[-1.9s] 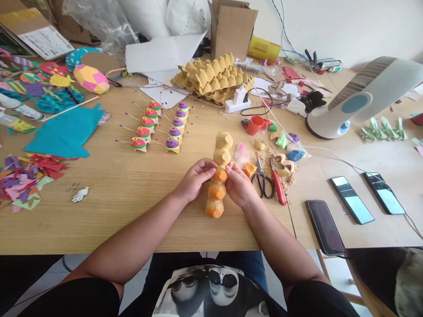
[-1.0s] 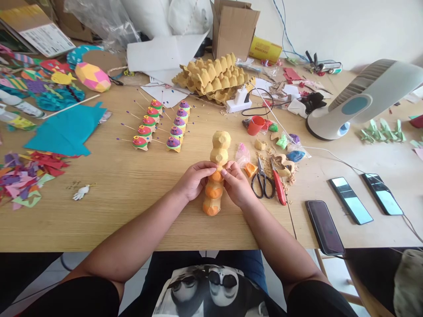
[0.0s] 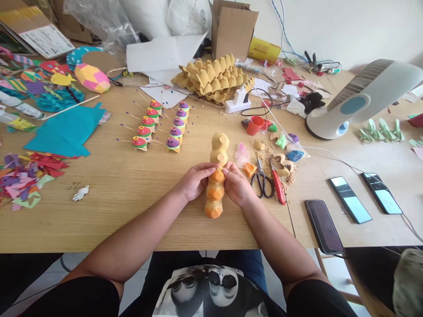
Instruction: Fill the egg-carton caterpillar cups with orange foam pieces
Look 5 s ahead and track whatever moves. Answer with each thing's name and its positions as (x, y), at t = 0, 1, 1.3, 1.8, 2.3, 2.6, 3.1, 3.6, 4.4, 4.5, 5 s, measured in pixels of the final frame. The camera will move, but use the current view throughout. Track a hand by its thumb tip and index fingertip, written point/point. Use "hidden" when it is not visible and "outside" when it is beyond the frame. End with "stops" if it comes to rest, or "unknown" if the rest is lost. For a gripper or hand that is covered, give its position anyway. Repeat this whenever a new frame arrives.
left hand: (215, 168)/(216, 165) (217, 170)/(216, 167) (212, 162)/(217, 160) (214, 168)/(218, 159) (215, 173)/(217, 160) stops
right hand: (223, 168)/(229, 170) (222, 169)/(228, 170) (225, 167)/(228, 164) (226, 168)/(224, 162) (226, 168)/(224, 164) (227, 168)/(225, 165) (224, 172)/(222, 164) (220, 173)/(221, 162) (221, 174)/(219, 165) (221, 174)/(220, 165) (221, 177)/(223, 167)

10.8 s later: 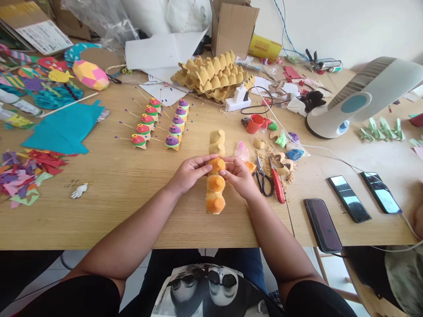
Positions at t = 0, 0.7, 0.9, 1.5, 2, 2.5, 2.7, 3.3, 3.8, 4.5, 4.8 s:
left hand: (212, 166)/(217, 155) (211, 162)/(214, 155) (210, 161)/(211, 154) (213, 165)/(209, 162) (216, 169)/(209, 167) (218, 171)/(210, 168) (217, 170)/(210, 167) (214, 168)/(212, 162) (216, 171)/(215, 163) stops
right hand: (220, 172)/(221, 161) (218, 173)/(221, 161) (223, 169)/(222, 160) (225, 167)/(230, 163) (225, 168)/(231, 167) (222, 169)/(229, 170) (226, 166)/(230, 169) (226, 166)/(230, 168) (222, 170)/(230, 169) stops

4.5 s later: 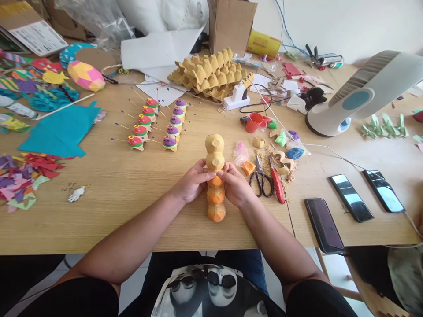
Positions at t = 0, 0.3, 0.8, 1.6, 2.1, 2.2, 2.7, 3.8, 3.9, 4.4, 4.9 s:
egg-carton strip with orange-covered cups: (215, 178) (215, 179) (215, 176) (214, 174) (212, 174) (213, 174) (213, 176) (215, 176) (215, 174) (214, 173) (215, 167)
left hand: (216, 172)/(214, 163) (213, 168)/(213, 164) (211, 164)/(213, 160) (209, 163)/(211, 155) (208, 162)/(210, 155) (208, 162)/(210, 154) (209, 164)/(211, 155) (210, 165)/(209, 155) stops
right hand: (218, 172)/(227, 170) (218, 172)/(225, 171) (223, 168)/(228, 168) (218, 171)/(229, 167) (216, 174)/(228, 168) (218, 173)/(228, 168) (222, 169)/(229, 168) (214, 179)/(215, 164) (214, 179)/(215, 165) (215, 180)/(214, 162) (223, 171)/(223, 160)

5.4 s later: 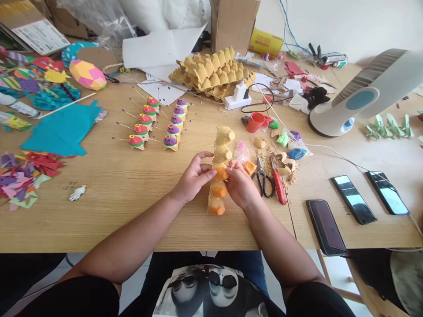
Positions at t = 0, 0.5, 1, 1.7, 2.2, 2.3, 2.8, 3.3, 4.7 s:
egg-carton strip with orange-covered cups: (221, 171) (221, 175) (221, 175) (218, 175) (215, 176) (214, 176) (212, 175) (214, 176) (217, 177)
left hand: (217, 170)/(212, 157) (218, 172)/(215, 159) (218, 173)/(214, 158) (214, 169)/(213, 157) (210, 163)/(211, 153) (210, 165)/(210, 153) stops

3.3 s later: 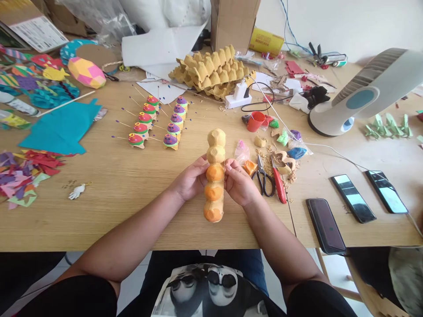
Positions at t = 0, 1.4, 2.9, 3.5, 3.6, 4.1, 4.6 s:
left hand: (211, 163)/(215, 157) (213, 165)/(217, 155) (210, 161)/(212, 151) (219, 172)/(212, 151) stops
right hand: (226, 166)/(228, 167) (223, 170)/(230, 166) (224, 164)/(219, 165) (220, 168)/(219, 167) (220, 168)/(219, 168) (218, 172)/(220, 173) (227, 165)/(225, 172)

